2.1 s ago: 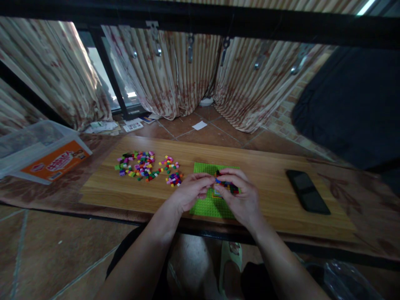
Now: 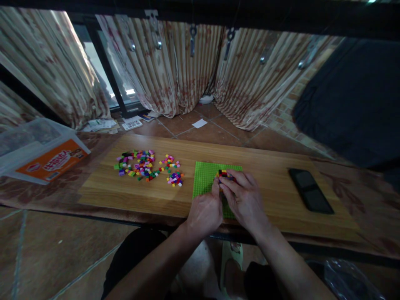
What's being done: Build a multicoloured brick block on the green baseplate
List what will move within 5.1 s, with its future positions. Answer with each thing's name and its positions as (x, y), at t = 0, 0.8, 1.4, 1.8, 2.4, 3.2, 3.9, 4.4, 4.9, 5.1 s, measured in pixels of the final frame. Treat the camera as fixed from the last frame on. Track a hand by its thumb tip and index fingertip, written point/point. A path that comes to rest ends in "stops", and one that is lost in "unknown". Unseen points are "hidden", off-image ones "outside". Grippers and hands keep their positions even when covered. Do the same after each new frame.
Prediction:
small orange brick: hidden hidden hidden hidden hidden (222, 188) (224, 178) (224, 179) hidden hidden
left hand: (220, 199)/(220, 183) (216, 197)/(214, 178) (175, 174)/(179, 175) (181, 176)/(182, 176) (221, 182)/(216, 181) (229, 181)/(221, 187) (215, 178)/(219, 179) stops
right hand: (222, 185)/(217, 180) (231, 183)/(226, 172) (241, 178)/(235, 174) (238, 179)/(232, 176) (223, 188)/(220, 181) (227, 185)/(224, 182) (226, 180)/(222, 179) (229, 180)/(224, 177) (227, 175)/(228, 166) (225, 176)/(227, 166)

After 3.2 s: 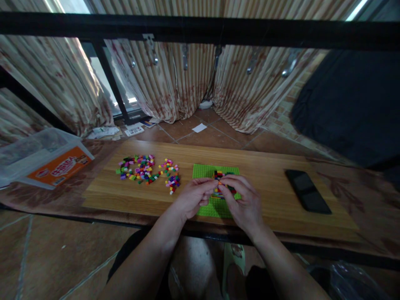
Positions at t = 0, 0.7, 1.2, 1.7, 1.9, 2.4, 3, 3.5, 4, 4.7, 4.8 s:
small orange brick: (216, 189) (219, 180) (219, 181) hidden hidden hidden hidden hidden hidden hidden hidden
small black brick: hidden hidden hidden hidden hidden hidden hidden (244, 169) (238, 183) (234, 186) (234, 186)
left hand: (222, 182)/(216, 188) (212, 180)/(215, 181) (212, 181)/(216, 181) (212, 181)/(216, 182) (212, 182)/(216, 183) (205, 174)/(210, 179) (198, 168)/(213, 172) (204, 172)/(206, 175) (212, 180)/(212, 179) stops
right hand: (221, 187)/(218, 184) (222, 182)/(217, 181) (224, 181)/(220, 179) (222, 177)/(224, 168) (221, 178)/(222, 168) (222, 177)/(223, 168) (207, 186)/(204, 178) (243, 173)/(241, 170) (241, 185)/(238, 185) (236, 185)/(233, 189) (236, 185)/(233, 189)

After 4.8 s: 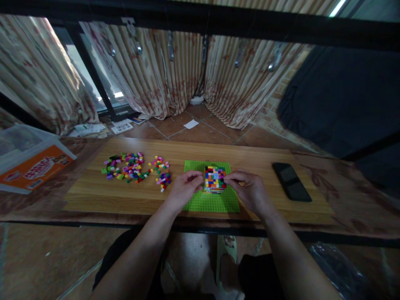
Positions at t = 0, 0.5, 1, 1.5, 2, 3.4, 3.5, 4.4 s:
left hand: (204, 177)/(204, 176) (204, 179)/(204, 177) (175, 167)/(174, 166) (159, 184)/(163, 182) (159, 184)/(164, 183) (158, 189)/(163, 183) (158, 188)/(163, 182) (130, 179)/(134, 173)
right hand: (226, 180)/(223, 184) (224, 180)/(221, 184) (244, 167)/(240, 166) (189, 198)/(183, 198) (178, 195)/(175, 198) (167, 189)/(159, 180) (166, 189)/(158, 180) (166, 184)/(162, 179)

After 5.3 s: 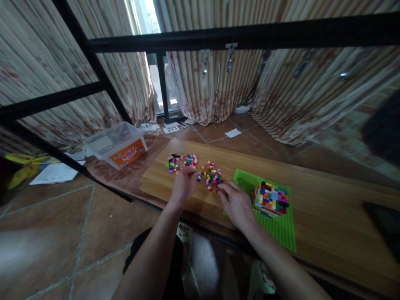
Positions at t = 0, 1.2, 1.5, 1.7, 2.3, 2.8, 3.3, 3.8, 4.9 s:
small light blue brick: hidden (232, 184) (243, 187) (260, 195) (287, 202) (288, 202) (284, 201) (278, 195) hidden
small red brick: (217, 189) (241, 183) (327, 180) (345, 194) hidden hidden hidden hidden (324, 199)
small yellow brick: hidden hidden (328, 185) (330, 192) (335, 211) hidden hidden hidden (329, 201)
left hand: (197, 173)/(198, 176) (235, 184)/(234, 182) (250, 192)/(247, 187) (266, 199)/(261, 196) (285, 204)/(288, 203) (285, 204)/(290, 203) (283, 204)/(287, 199) (274, 199)/(283, 192) (258, 190)/(259, 184)
right hand: (220, 191)/(215, 190) (242, 186)/(240, 186) (328, 185)/(329, 184) (350, 194)/(352, 193) (323, 195)/(316, 197) (309, 196)/(305, 200) (291, 203)/(295, 205) (289, 203)/(292, 205) (331, 193)/(326, 187)

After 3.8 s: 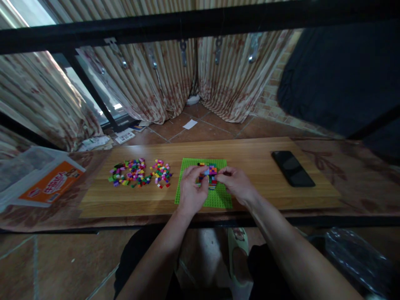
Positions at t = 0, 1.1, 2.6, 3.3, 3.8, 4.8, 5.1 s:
small red brick: hidden (238, 164) (164, 188) (167, 187) (167, 187) hidden hidden
small yellow brick: hidden (240, 164) hidden (172, 182) (171, 181) (166, 181) (165, 183)
left hand: (205, 177)/(209, 169) (197, 173)/(199, 168) (118, 188)/(122, 180) (125, 186)/(128, 183) (125, 188)/(131, 183) (155, 187)/(160, 187) (152, 186)/(157, 184)
right hand: (214, 176)/(219, 177) (239, 158)/(236, 154) (164, 188)/(167, 188) (169, 187)/(170, 181) (169, 188)/(168, 182) (164, 182)/(166, 180) (163, 183)/(166, 181)

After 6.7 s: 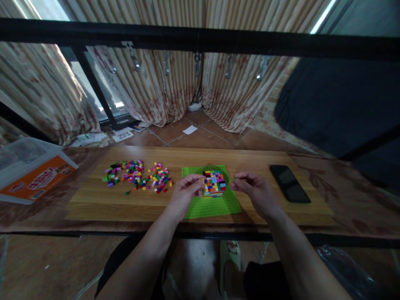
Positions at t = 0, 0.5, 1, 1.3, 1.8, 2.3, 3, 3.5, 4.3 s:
small green brick: (233, 179) (223, 187) (223, 186) (223, 185) (222, 184) hidden hidden hidden hidden
left hand: (205, 181)/(205, 180) (204, 181)/(205, 181) (205, 182)/(206, 181) (207, 184)/(207, 183) (211, 186)/(211, 184) (209, 186)/(210, 186) (217, 183)/(219, 181) (215, 183)/(217, 178) (180, 182)/(183, 176)
right hand: (234, 180)/(235, 179) (224, 189)/(224, 186) (224, 189)/(224, 188) (224, 188)/(224, 188) (225, 186)/(221, 186) (226, 182)/(221, 182) (223, 178)/(221, 178) (216, 178)/(220, 176) (227, 174)/(227, 175)

